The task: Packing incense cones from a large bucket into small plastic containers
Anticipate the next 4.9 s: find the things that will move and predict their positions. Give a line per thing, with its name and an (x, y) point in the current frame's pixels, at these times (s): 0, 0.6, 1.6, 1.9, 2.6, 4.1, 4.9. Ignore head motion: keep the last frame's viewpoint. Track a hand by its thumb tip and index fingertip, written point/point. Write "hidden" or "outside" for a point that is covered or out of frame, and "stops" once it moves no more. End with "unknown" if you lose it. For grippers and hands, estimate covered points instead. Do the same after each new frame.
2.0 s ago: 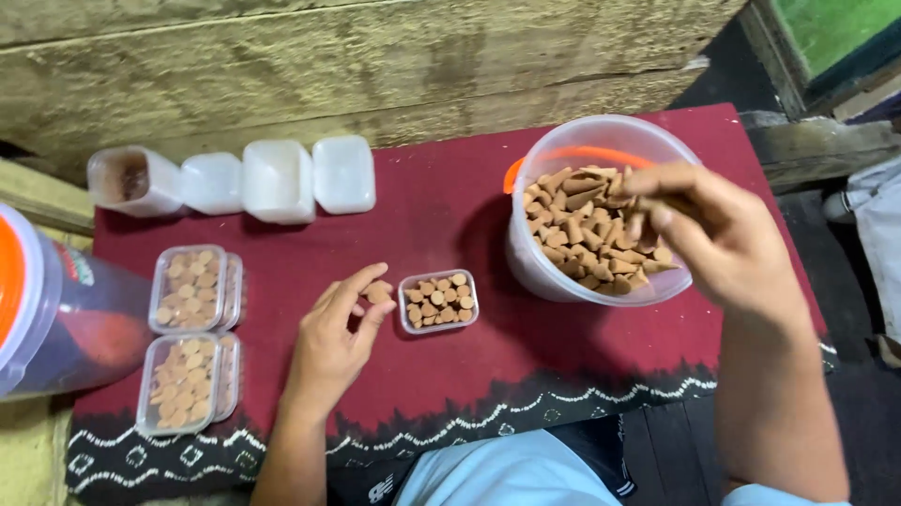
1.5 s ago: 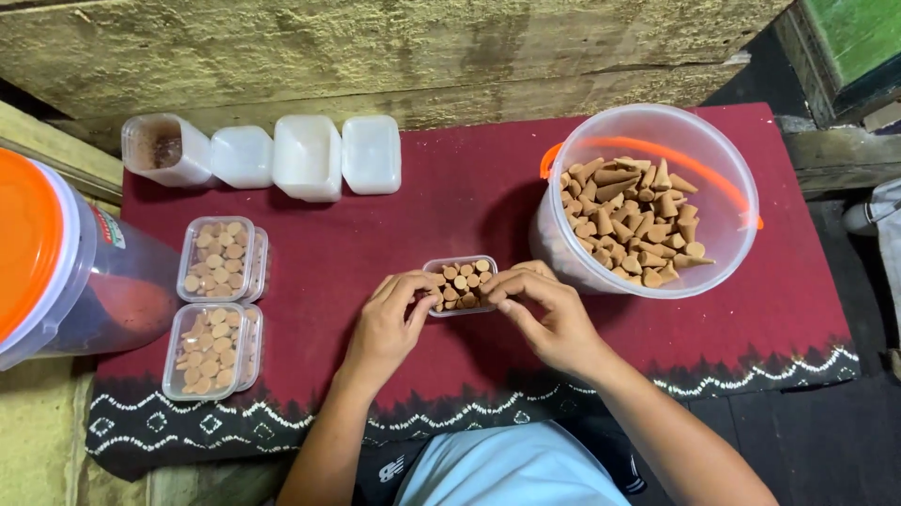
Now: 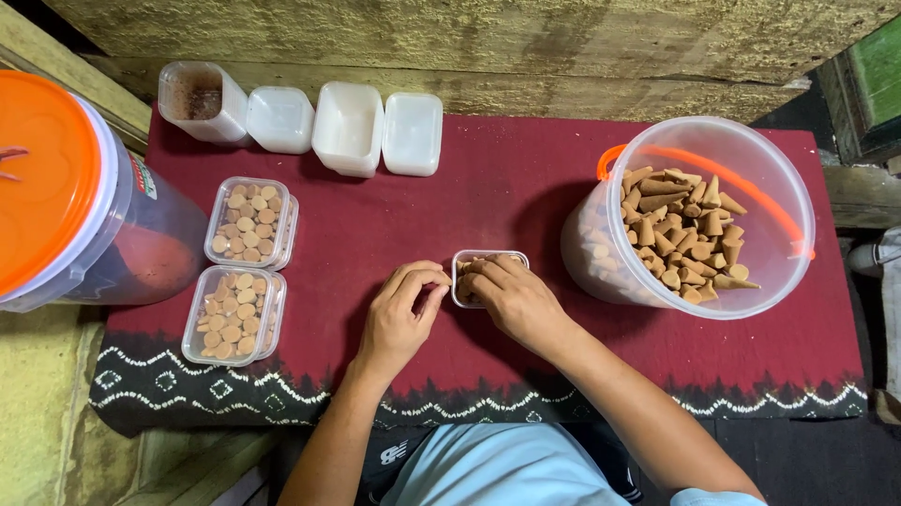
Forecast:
left hand: (448, 283)/(446, 283) (467, 291)/(466, 289) (494, 293)/(494, 293) (501, 300)/(499, 297) (496, 303)/(500, 288) (637, 177)/(653, 148) (631, 177)/(649, 147)
right hand: (468, 285)/(468, 284) (519, 281)/(511, 266) (527, 301)/(510, 290) (530, 303)/(511, 291) (536, 308)/(519, 290) (657, 216)/(633, 191) (623, 237)/(613, 244)

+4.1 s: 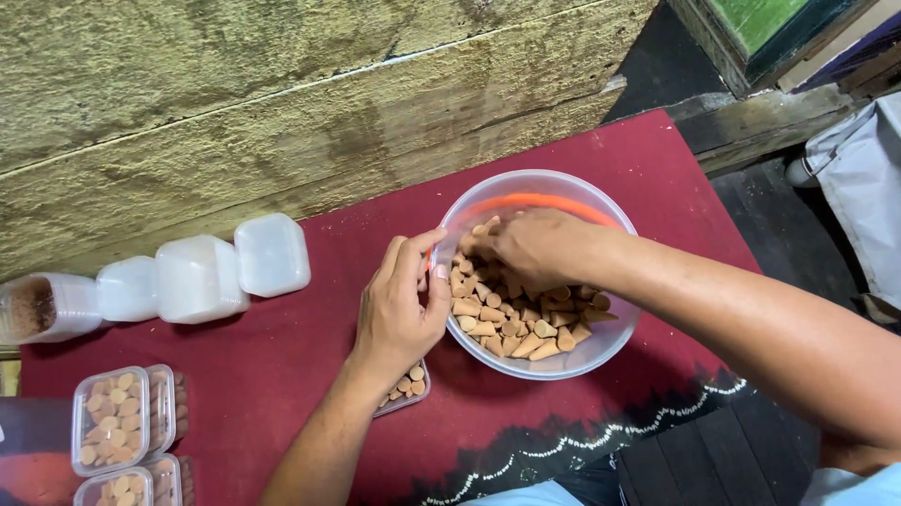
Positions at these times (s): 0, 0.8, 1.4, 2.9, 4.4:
left hand: (438, 269)/(443, 236) (435, 269)/(443, 233) (434, 270)/(442, 233) (435, 272)/(441, 233) (491, 258)/(486, 235)
right hand: (508, 270)/(483, 249) (465, 319)/(472, 316) (524, 334)/(495, 300) (542, 342)/(553, 322) (578, 232)/(569, 231)

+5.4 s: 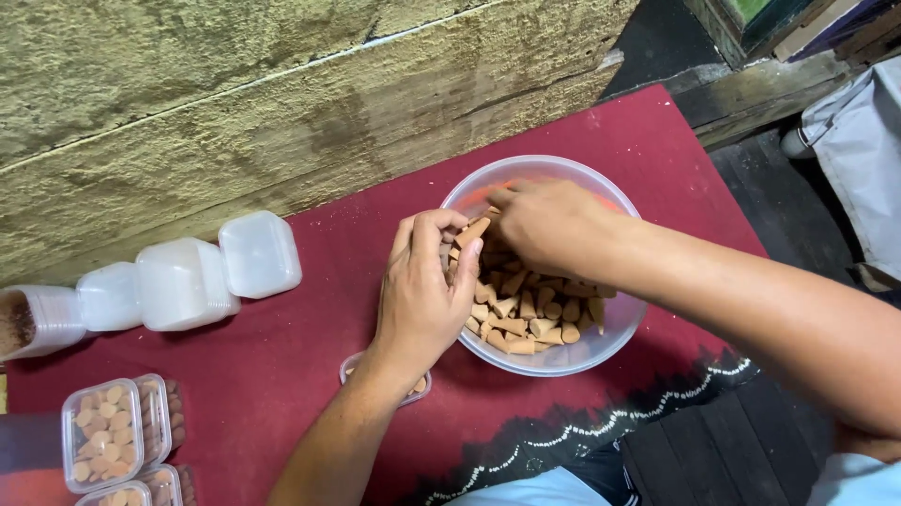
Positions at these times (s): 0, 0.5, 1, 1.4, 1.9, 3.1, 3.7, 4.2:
left hand: (479, 245)/(463, 228) (474, 244)/(461, 231) (475, 245)/(461, 229) (475, 244)/(458, 230) (486, 256)/(480, 241) (359, 431)/(357, 428) (361, 431)/(361, 429) (368, 436)/(365, 417)
right hand: (509, 220)/(514, 228) (515, 240)/(532, 240) (528, 282)/(537, 268) (506, 223)/(515, 236) (553, 235)/(530, 208) (365, 433)/(372, 430) (376, 424)/(379, 425) (383, 415)/(385, 412)

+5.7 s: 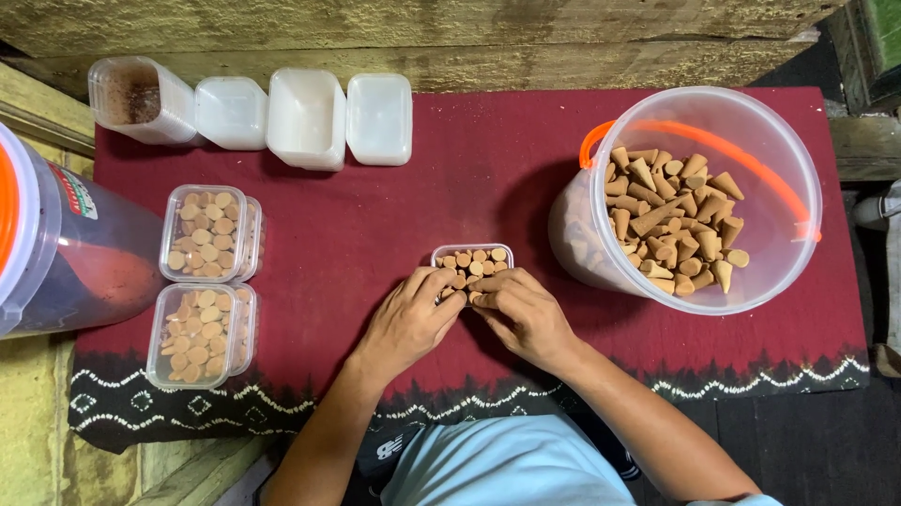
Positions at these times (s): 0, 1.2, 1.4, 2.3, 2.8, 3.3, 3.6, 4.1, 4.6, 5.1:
left hand: (456, 302)/(457, 300) (456, 322)/(457, 305) (468, 316)/(470, 306) (486, 311)/(504, 279) (481, 311)/(505, 285) (464, 312)/(479, 283) (459, 308)/(470, 292) (456, 307)/(465, 290) stops
right hand: (471, 306)/(477, 305) (547, 322)/(535, 305) (607, 335)/(591, 335) (782, 178)/(785, 173) (649, 191)/(638, 172) (688, 212)/(687, 186) (509, 316)/(505, 307) (482, 297)/(487, 302) (475, 291)/(487, 298) (483, 291)/(484, 301)

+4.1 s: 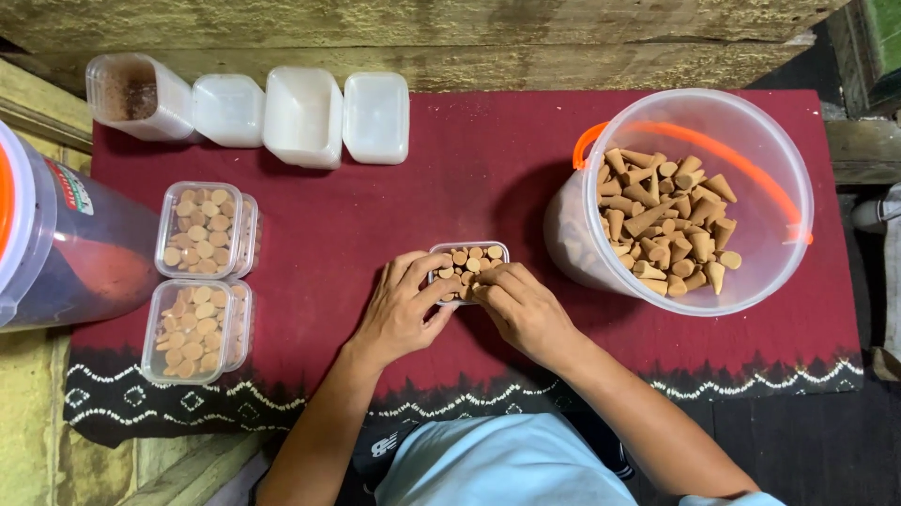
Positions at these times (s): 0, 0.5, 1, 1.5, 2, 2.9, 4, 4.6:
left hand: (450, 303)/(459, 286) (451, 300)/(457, 294) (450, 298)/(456, 291) (449, 296)/(450, 294) (459, 292)/(471, 259) (444, 291)/(448, 241) (446, 268)/(450, 246) (457, 275)/(464, 254)
right hand: (475, 293)/(480, 298) (468, 287)/(480, 294) (476, 288)/(478, 297) (469, 283)/(472, 231) (468, 282)/(478, 224) (469, 276)/(477, 226) (474, 267)/(475, 232) (477, 270)/(474, 237)

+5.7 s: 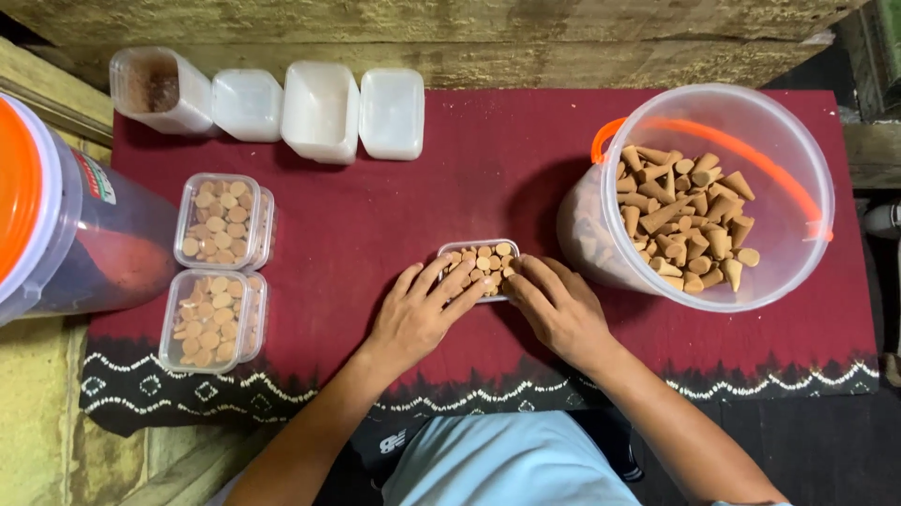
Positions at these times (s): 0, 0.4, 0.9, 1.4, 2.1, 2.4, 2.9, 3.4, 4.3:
small clear plastic container of incense cones: (479, 270) (479, 270) (482, 276) (485, 264) (481, 231) (480, 234) (483, 235) (479, 221) (475, 222)
left hand: (464, 299)/(487, 279) (471, 301)/(485, 288) (450, 307)/(450, 302) (467, 301)/(456, 239) (473, 259)/(472, 215) (473, 258)/(471, 215) (476, 263)/(476, 222) (463, 260)/(463, 197) (479, 243)/(444, 176)
right hand: (514, 292)/(506, 271) (511, 296)/(513, 284) (496, 304)/(487, 297) (498, 297)/(513, 243) (507, 249)/(507, 209) (507, 252)/(496, 222) (509, 259)/(493, 232) (517, 249)/(516, 175) (509, 249)/(506, 185)

